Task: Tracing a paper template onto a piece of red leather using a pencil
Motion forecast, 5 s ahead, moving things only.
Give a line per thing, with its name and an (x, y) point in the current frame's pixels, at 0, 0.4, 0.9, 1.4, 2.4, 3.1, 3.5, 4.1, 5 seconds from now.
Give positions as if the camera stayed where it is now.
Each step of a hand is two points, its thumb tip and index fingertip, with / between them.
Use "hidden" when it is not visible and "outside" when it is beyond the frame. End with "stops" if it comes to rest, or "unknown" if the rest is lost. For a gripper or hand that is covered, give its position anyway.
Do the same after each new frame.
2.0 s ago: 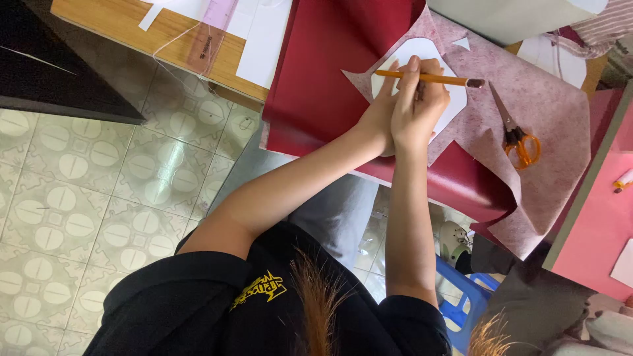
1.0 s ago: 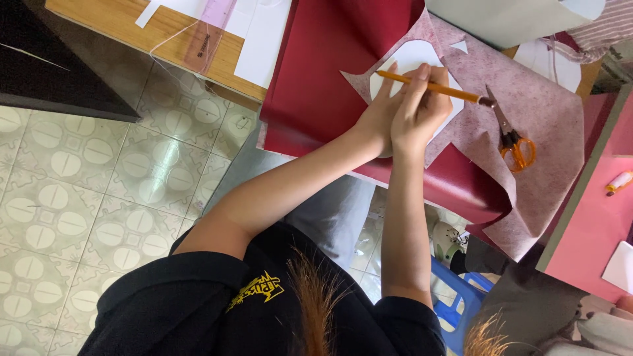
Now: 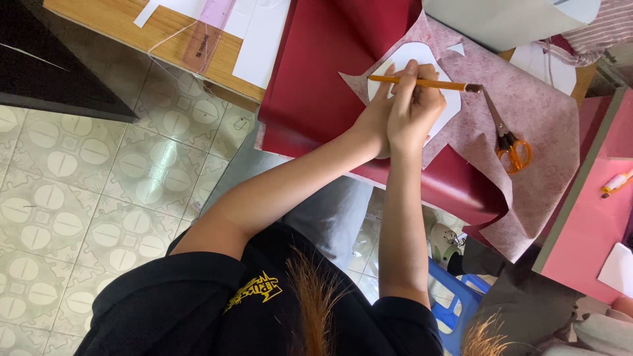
left hand: (417, 121)/(425, 93) (419, 121)/(429, 90) (417, 120)/(427, 89) (419, 118)/(431, 87) (416, 116)/(422, 91) (420, 118)/(425, 87) (424, 120)/(432, 80) (421, 117)/(426, 85) (427, 128)/(431, 82)

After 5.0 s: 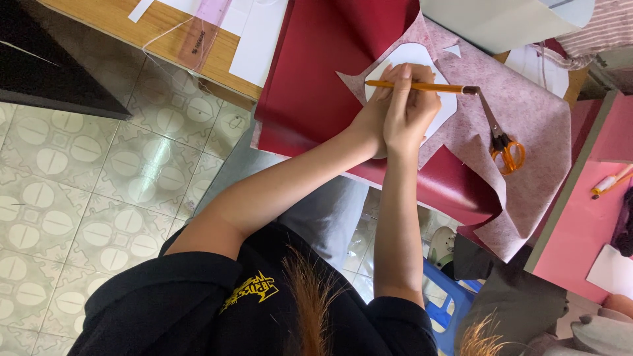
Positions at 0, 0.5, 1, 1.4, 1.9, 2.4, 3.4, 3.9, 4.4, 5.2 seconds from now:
left hand: (424, 129)/(429, 83) (416, 120)/(424, 91) (415, 116)/(425, 85) (413, 116)/(417, 93) (417, 120)/(428, 85) (425, 131)/(432, 83) (418, 121)/(417, 97) (423, 127)/(431, 82) (424, 123)/(429, 80) (417, 121)/(426, 86)

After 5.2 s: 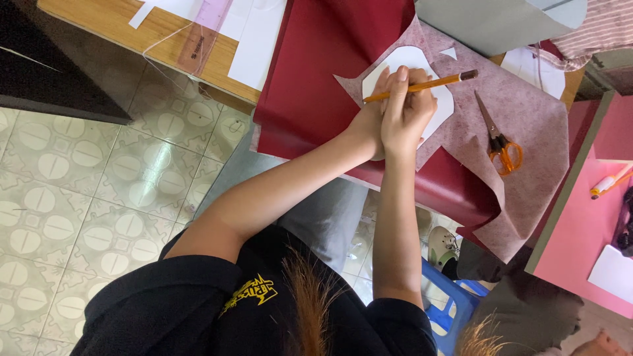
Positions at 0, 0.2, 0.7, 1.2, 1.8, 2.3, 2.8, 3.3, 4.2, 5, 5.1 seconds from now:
orange pencil: (420, 86) (420, 86) (442, 57) (423, 67) (419, 63) (415, 60) (413, 58) (412, 59) (424, 61) (429, 57) (436, 58)
left hand: (414, 124)/(423, 89) (421, 129)/(422, 93) (414, 132)/(430, 105) (412, 127)/(425, 94) (406, 125)/(420, 89) (348, 119)/(360, 87) (337, 124)/(349, 92) (407, 120)/(423, 88) (403, 118)/(418, 95) (407, 128)/(421, 103) (405, 135)/(422, 106)
right hand: (406, 71)/(395, 90) (405, 71)/(393, 90) (436, 40)/(408, 51) (416, 59)/(405, 65) (411, 56)/(399, 65) (404, 53)/(395, 60) (401, 53)/(394, 63) (401, 54)/(394, 61) (417, 52)/(405, 60) (423, 47)/(411, 53) (432, 47)/(419, 50)

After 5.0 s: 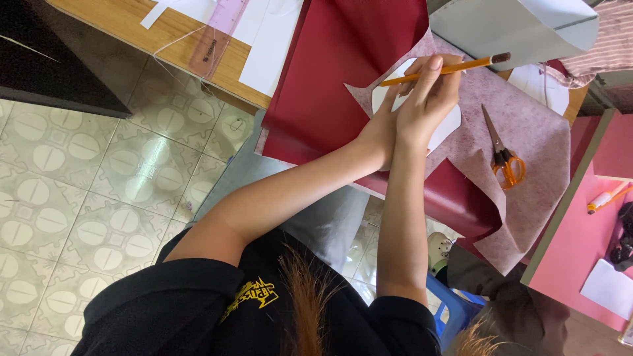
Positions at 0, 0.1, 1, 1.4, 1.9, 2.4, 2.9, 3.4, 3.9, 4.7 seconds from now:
orange pencil: (444, 70) (451, 71) (466, 73) (465, 71) (465, 71) (473, 78) (472, 77) (447, 78) (438, 78) (490, 158)
left hand: (413, 136)/(428, 112) (410, 143)/(429, 115) (416, 145)/(441, 109) (416, 143)/(440, 107) (415, 147)/(437, 115) (415, 147)/(439, 114) (417, 148)/(441, 115) (411, 136)/(431, 108) (405, 126)/(413, 111) (433, 149)/(446, 111)
right hand: (439, 60)/(425, 64) (448, 61)/(433, 62) (468, 60)/(450, 65) (465, 59)/(450, 61) (464, 58)/(448, 62) (473, 67)/(455, 68) (475, 64)/(453, 68) (443, 62)/(427, 75) (430, 62)/(415, 81) (500, 165)/(495, 143)

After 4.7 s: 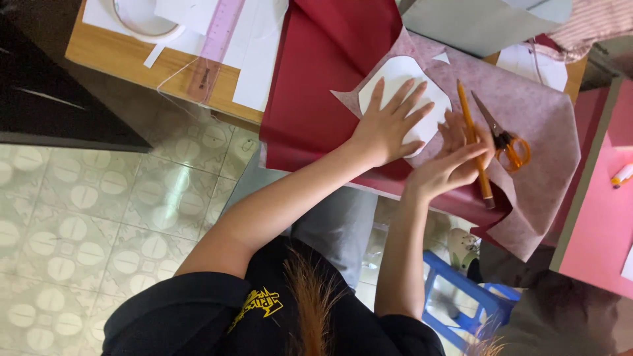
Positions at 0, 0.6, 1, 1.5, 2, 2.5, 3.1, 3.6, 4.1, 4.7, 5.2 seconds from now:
orange pencil: (475, 143) (440, 159) (441, 160) (430, 202) (372, 179) (372, 178) (371, 176) (375, 177) (381, 181) (379, 176) (376, 173)
left hand: (424, 143)/(432, 105) (415, 136)/(434, 105) (397, 122)/(433, 105) (390, 128)/(431, 107) stops
right hand: (485, 148)/(478, 128) (434, 165)/(434, 146) (435, 163)/(432, 146) (430, 201)/(424, 188) (369, 163)/(369, 157) (371, 165)/(369, 155) (369, 161)/(369, 151) (372, 163)/(371, 153) (377, 165)/(375, 157) (376, 162)/(373, 153) (373, 156)/(372, 146)

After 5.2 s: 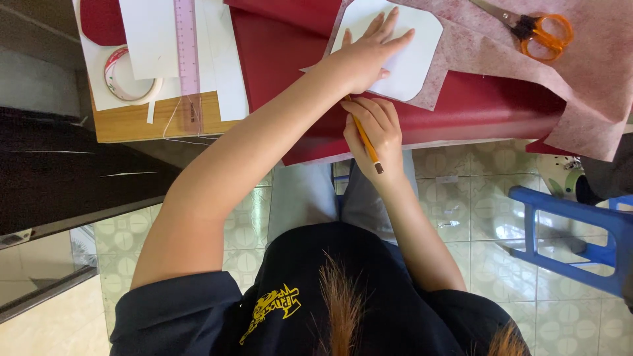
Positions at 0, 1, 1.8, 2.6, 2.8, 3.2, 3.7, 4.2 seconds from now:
orange pencil: (361, 129) (370, 135) (379, 139) (396, 153) (409, 147) (423, 150) (403, 157) (374, 142)
left hand: (377, 73)/(412, 31) (378, 74)/(413, 29) (378, 74)/(412, 30) (381, 76)/(409, 32) (385, 73)/(397, 48) (386, 74)/(376, 63) (362, 90)/(371, 70) (356, 84)/(368, 70)
right hand: (353, 113)/(345, 103) (362, 122)/(353, 115) (372, 127)/(362, 121) (391, 143)/(385, 133) (406, 142)/(401, 127) (421, 144)/(416, 130) (399, 150)/(394, 139) (369, 133)/(362, 123)

